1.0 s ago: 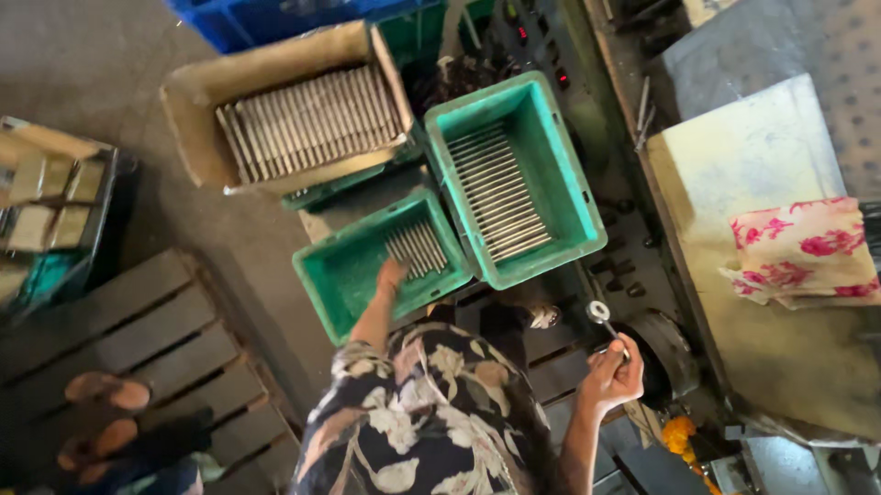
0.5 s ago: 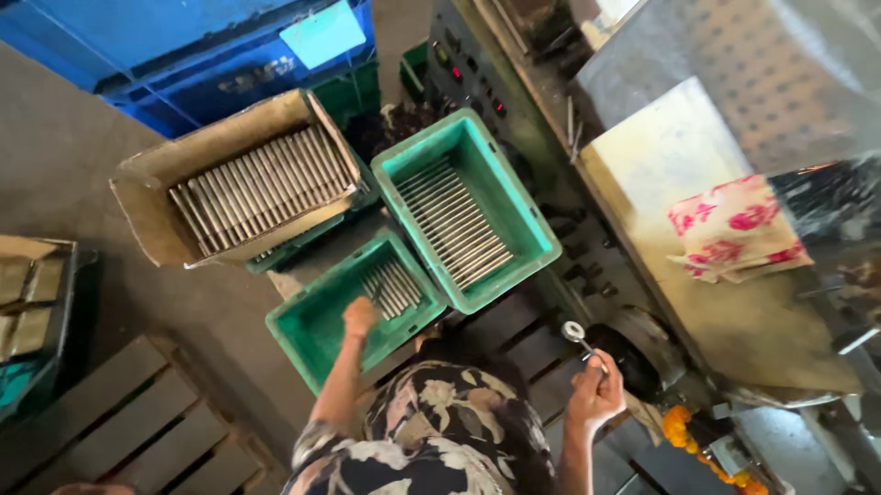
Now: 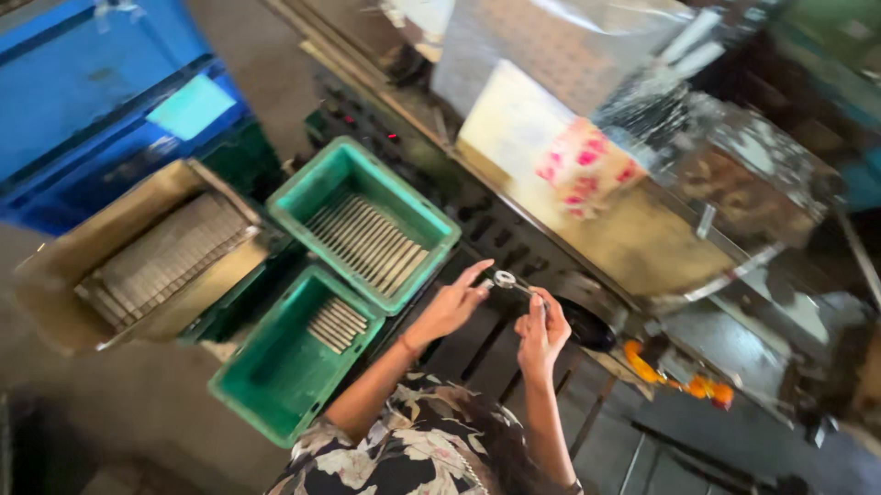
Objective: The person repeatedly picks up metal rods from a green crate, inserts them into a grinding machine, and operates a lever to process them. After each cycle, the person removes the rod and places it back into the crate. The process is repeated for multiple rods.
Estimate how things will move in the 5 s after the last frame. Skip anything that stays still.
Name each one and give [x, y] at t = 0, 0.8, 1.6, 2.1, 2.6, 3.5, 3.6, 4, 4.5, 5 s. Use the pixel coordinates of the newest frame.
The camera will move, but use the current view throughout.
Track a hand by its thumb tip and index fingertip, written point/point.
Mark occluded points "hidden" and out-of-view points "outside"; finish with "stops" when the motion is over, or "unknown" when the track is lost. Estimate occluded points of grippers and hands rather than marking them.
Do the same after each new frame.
steel rod: [480, 286] [594, 383] [592, 383] [526, 347] [512, 294] [654, 112] [650, 109] [648, 98] [653, 83] [660, 82]
steel rod: hidden hidden hidden hidden [657, 78] [657, 78] [659, 80] [632, 72] [623, 81] [627, 80]
metal ring clamp with stem: [509, 282] [605, 383] [604, 385] [570, 322] [556, 267] [660, 75] [656, 72] [644, 69] [648, 60] [649, 59]
metal ring clamp with stem: hidden hidden hidden hidden hidden [644, 61] [645, 59] [624, 65] stops
long metal tailstock lever: [860, 258] [860, 258] [860, 258] [860, 258] [860, 258] [839, 270] [839, 273] [844, 271] [843, 273] [838, 278]
left hand: [480, 290]/[484, 267] [616, 401]/[609, 382] [623, 400]/[610, 388] [576, 326]/[568, 322] [570, 270]/[557, 270] [677, 69]/[667, 64] [670, 68]/[662, 60] [663, 68]/[647, 65] [666, 67]/[637, 57] [666, 64]/[636, 56]
right hand: [537, 301]/[533, 292] [623, 392]/[602, 400] [606, 405]/[613, 398] [571, 362]/[560, 370] [559, 301]/[551, 322] outside/[878, 318] outside/[874, 322] outside outside [880, 312]/[861, 333]

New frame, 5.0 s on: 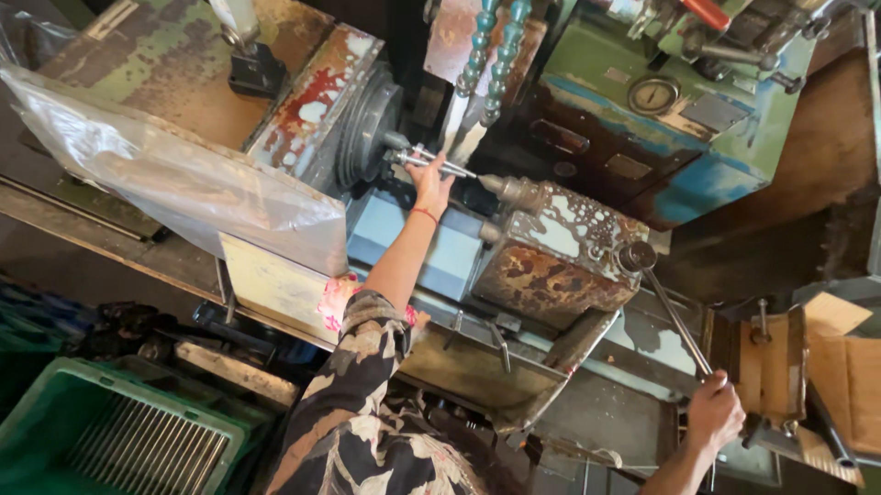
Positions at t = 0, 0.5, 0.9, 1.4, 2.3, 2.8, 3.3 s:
steel rod: [418, 162] [429, 167] [415, 159] [359, 266] [132, 474] [110, 466] [203, 407]
metal ring clamp with stem: [396, 157] [400, 158] [403, 159] [362, 258] [132, 475] [84, 489] [134, 422]
left hand: [445, 146]/[417, 137] [436, 140]/[415, 138] [432, 121]/[418, 126] [379, 267]/[376, 282] [139, 460]/[120, 482] [103, 448]/[111, 480] [192, 422]/[196, 416]
right hand: [721, 365]/[713, 385] [702, 365]/[709, 380] [659, 438]/[651, 445] [566, 470]/[557, 473] [189, 427]/[186, 436] [128, 480]/[126, 469] [180, 421]/[186, 419]

